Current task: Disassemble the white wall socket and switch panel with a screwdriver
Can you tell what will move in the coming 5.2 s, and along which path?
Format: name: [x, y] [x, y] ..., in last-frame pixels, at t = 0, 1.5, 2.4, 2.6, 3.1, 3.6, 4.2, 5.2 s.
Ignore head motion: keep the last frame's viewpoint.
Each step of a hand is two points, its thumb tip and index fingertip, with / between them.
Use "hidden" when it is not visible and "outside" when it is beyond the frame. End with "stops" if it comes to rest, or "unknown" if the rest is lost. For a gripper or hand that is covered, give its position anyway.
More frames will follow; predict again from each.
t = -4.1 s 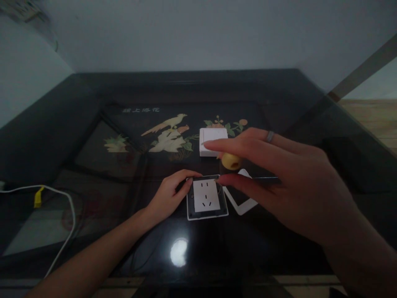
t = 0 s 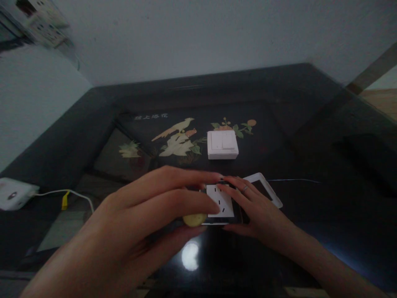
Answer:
yellow and black screwdriver: [195, 218] [189, 184] [204, 183] [207, 183] [204, 188] [206, 186] [201, 184] [200, 177]
left hand: [199, 211]/[217, 200] [213, 193]/[205, 170] [202, 185]/[230, 172] [200, 187]/[237, 168] [201, 192]/[227, 171] [201, 191]/[231, 166] [206, 188]/[224, 174] [201, 185]/[222, 162]

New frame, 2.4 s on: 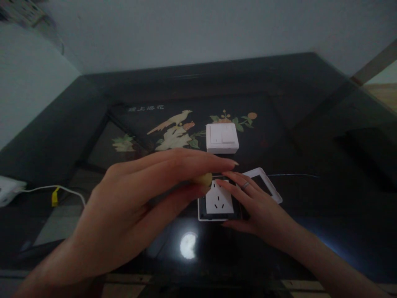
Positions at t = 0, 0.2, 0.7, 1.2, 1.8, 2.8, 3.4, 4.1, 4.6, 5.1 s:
yellow and black screwdriver: [203, 181] [207, 182] [204, 187] [206, 184] [200, 182] [198, 174] [190, 169] [199, 169] [191, 168] [185, 173]
left hand: [201, 183]/[233, 169] [199, 186]/[243, 164] [200, 192]/[231, 167] [200, 190]/[236, 162] [205, 186]/[226, 171] [199, 183]/[224, 157] [203, 183]/[202, 156] [188, 174]/[214, 151] [189, 177]/[209, 151] [193, 176]/[201, 164]

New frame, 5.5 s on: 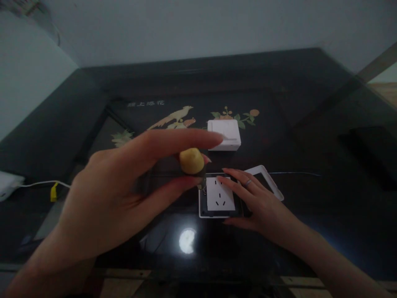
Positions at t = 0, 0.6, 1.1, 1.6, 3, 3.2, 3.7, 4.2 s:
yellow and black screwdriver: [194, 163] [190, 174] [188, 164] [192, 162] [195, 175] [193, 171] [193, 177] [198, 180]
left hand: [189, 175]/[213, 143] [210, 184]/[207, 166] [197, 172]/[203, 154] [198, 169]/[202, 148] [201, 181]/[217, 150] [187, 184]/[219, 137] [189, 188]/[222, 144] [196, 184]/[231, 164]

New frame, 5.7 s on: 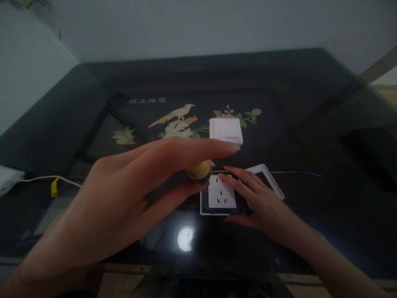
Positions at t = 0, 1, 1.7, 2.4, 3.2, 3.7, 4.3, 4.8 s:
yellow and black screwdriver: [200, 172] [197, 166] [203, 163] [197, 159] [203, 162] [201, 164] [203, 169] [175, 144]
left hand: [195, 180]/[224, 150] [201, 176]/[217, 151] [197, 181]/[226, 147] [203, 177]/[217, 132] [205, 176]/[218, 140] [209, 177]/[218, 146] [209, 180]/[230, 144] [183, 147]/[190, 90]

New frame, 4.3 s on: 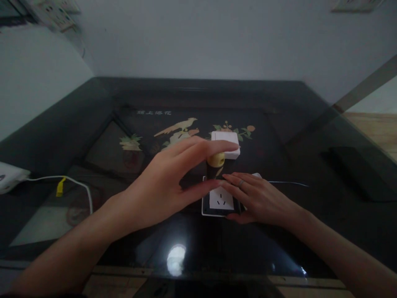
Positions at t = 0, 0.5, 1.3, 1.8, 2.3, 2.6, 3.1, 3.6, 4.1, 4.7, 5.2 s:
yellow and black screwdriver: [215, 166] [190, 149] [202, 170] [205, 167] stops
left hand: [217, 178]/[234, 150] [195, 153]/[204, 111] [210, 169]/[209, 156] [209, 185]/[215, 171] [212, 212]/[216, 175] [216, 215]/[219, 173] [230, 196]/[223, 185] [225, 191]/[220, 182] [226, 202]/[221, 182] [227, 205]/[224, 181] [228, 203]/[226, 183]
right hand: [226, 211]/[221, 183] [227, 216]/[221, 185] [225, 212]/[216, 182] [224, 207]/[212, 184] [227, 212]/[215, 183] [230, 210]/[221, 177] [229, 215]/[227, 181] [228, 221]/[227, 184] [238, 202]/[235, 203] [240, 209]/[241, 209] [239, 210]/[238, 207]

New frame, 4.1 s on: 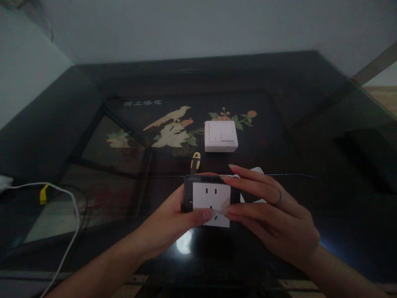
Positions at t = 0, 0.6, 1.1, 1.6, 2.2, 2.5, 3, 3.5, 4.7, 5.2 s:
white and dark gray socket module: [211, 204] [214, 205] [213, 205] [215, 204] [218, 214] [219, 218] [222, 221] [226, 228] [132, 140] [147, 148]
white square cover frame: [252, 186] [252, 186] [252, 186] [252, 186] [252, 186] [252, 186] [252, 186] [252, 186] [258, 189] [182, 147]
left hand: [216, 214]/[213, 184] [216, 220]/[216, 183] [217, 216]/[218, 186] [217, 216]/[215, 182] [216, 206]/[213, 194] [218, 213]/[218, 193] [221, 216]/[224, 205] [223, 220]/[225, 203] [132, 142]/[126, 129] [148, 152]/[148, 139]
right hand: [231, 211]/[227, 214] [234, 222]/[234, 224] [232, 224]/[230, 221] [243, 250]/[242, 243] [246, 192]/[241, 183] [233, 208]/[225, 199] [236, 212]/[229, 223] [273, 225]/[260, 235] [269, 185]/[275, 196] [198, 138]/[206, 142]

